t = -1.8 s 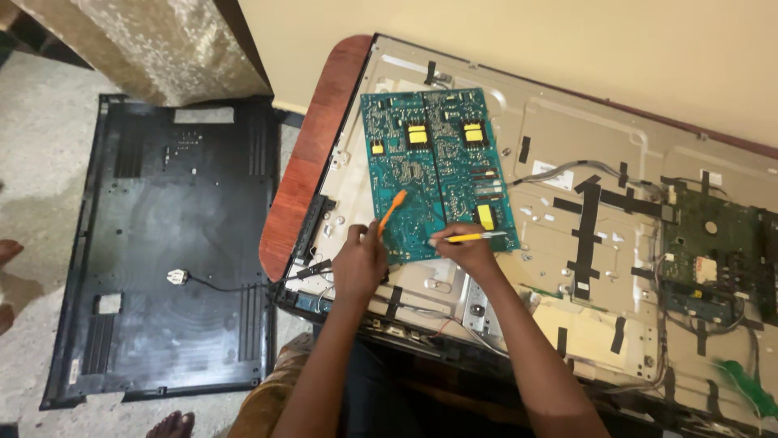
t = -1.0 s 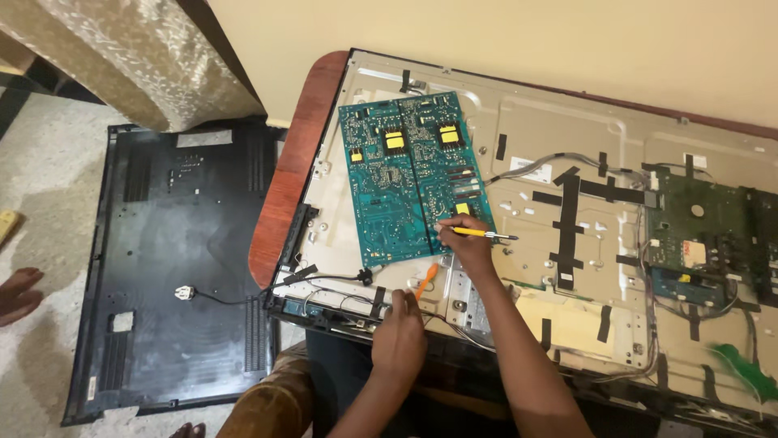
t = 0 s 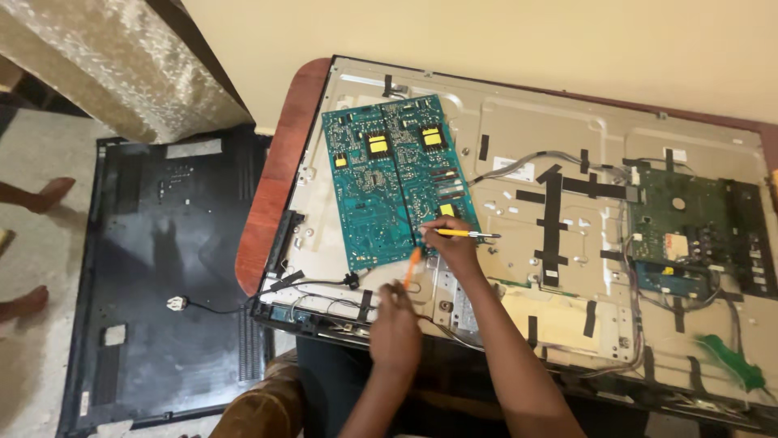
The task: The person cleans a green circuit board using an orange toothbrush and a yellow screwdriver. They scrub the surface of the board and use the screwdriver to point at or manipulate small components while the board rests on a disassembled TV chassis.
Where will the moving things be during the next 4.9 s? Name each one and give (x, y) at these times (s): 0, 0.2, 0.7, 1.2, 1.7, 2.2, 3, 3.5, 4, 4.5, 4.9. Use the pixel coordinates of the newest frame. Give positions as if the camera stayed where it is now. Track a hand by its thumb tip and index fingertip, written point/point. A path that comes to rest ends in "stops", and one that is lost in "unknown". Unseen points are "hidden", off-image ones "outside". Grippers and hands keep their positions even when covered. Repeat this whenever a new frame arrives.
orange toothbrush: (410, 273) (353, 251) (345, 231) (336, 222) (330, 218) (335, 221) (330, 179) stops
yellow screwdriver: (457, 232) (450, 243) (432, 239) (425, 249) (419, 220) (421, 220) (407, 221) (404, 229) (396, 232) (389, 231) (388, 230)
left hand: (399, 309)/(391, 281) (353, 287)/(341, 267) (340, 256)/(331, 238) (341, 247)/(317, 233) (333, 240)/(330, 251) (337, 241)/(334, 247) (349, 213)/(326, 183) stops
right hand: (426, 233)/(426, 229) (417, 243)/(418, 238) (405, 246)/(408, 242) (402, 242)/(406, 238) (404, 218)/(404, 213) (405, 215)/(405, 212) (388, 213)/(390, 207) (387, 218)/(391, 214) (383, 219)/(388, 218) stops

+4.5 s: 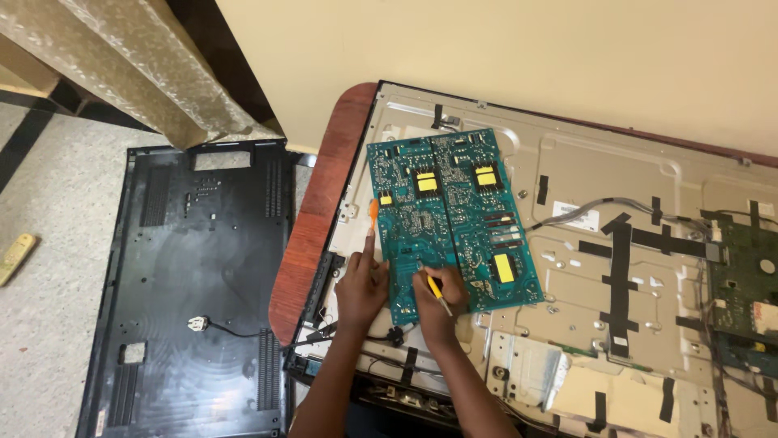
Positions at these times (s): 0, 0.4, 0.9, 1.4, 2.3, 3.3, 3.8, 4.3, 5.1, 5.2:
orange toothbrush: (372, 226) (374, 222) (380, 242) (393, 261) (393, 255) stops
yellow screwdriver: (434, 288) (433, 288) (449, 284) (450, 284) (448, 274) (443, 277) (464, 251) stops
left hand: (385, 264)/(368, 230) (386, 266)/(370, 233) (378, 279)/(371, 255) (390, 295)/(379, 273) (390, 287)/(380, 268) stops
right hand: (422, 271)/(428, 272) (422, 273)/(430, 274) (430, 270)/(435, 269) (430, 273)/(435, 270) (423, 265)/(427, 260) (421, 269)/(424, 261) (429, 263)/(430, 257) stops

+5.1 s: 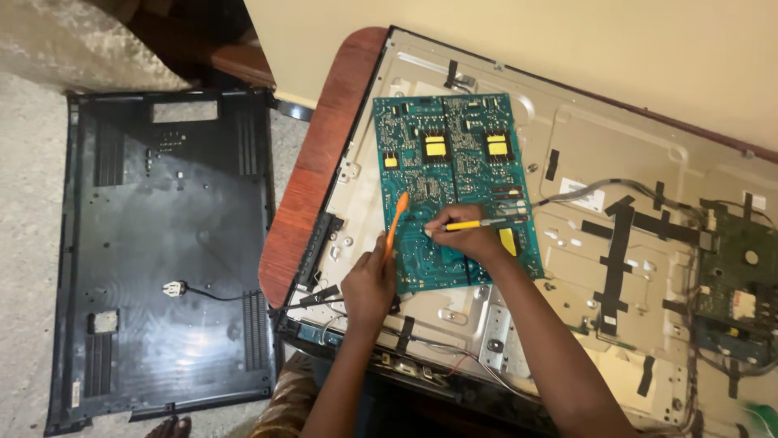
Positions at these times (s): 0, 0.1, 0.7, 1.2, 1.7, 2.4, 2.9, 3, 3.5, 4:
orange toothbrush: (394, 223) (395, 222) (395, 224) (394, 223) (412, 249) (430, 264) (370, 208) (378, 203) (385, 205) (386, 206)
yellow screwdriver: (466, 225) (464, 224) (464, 227) (459, 225) (493, 234) (496, 237) (453, 242) (456, 245) (447, 252) (446, 251)
left hand: (391, 253)/(382, 230) (390, 253)/(382, 230) (391, 254)/(382, 231) (393, 257)/(384, 233) (397, 282)/(393, 258) (409, 289)/(405, 273) (373, 249)/(363, 219) (380, 246)/(368, 217) (384, 242)/(373, 218) (384, 242)/(374, 215)
right hand: (428, 232)/(431, 228) (427, 232)/(431, 229) (425, 233)/(429, 228) (425, 236)/(430, 232) (455, 227)/(459, 223) (460, 231)/(463, 226) (425, 235)/(429, 230) stops

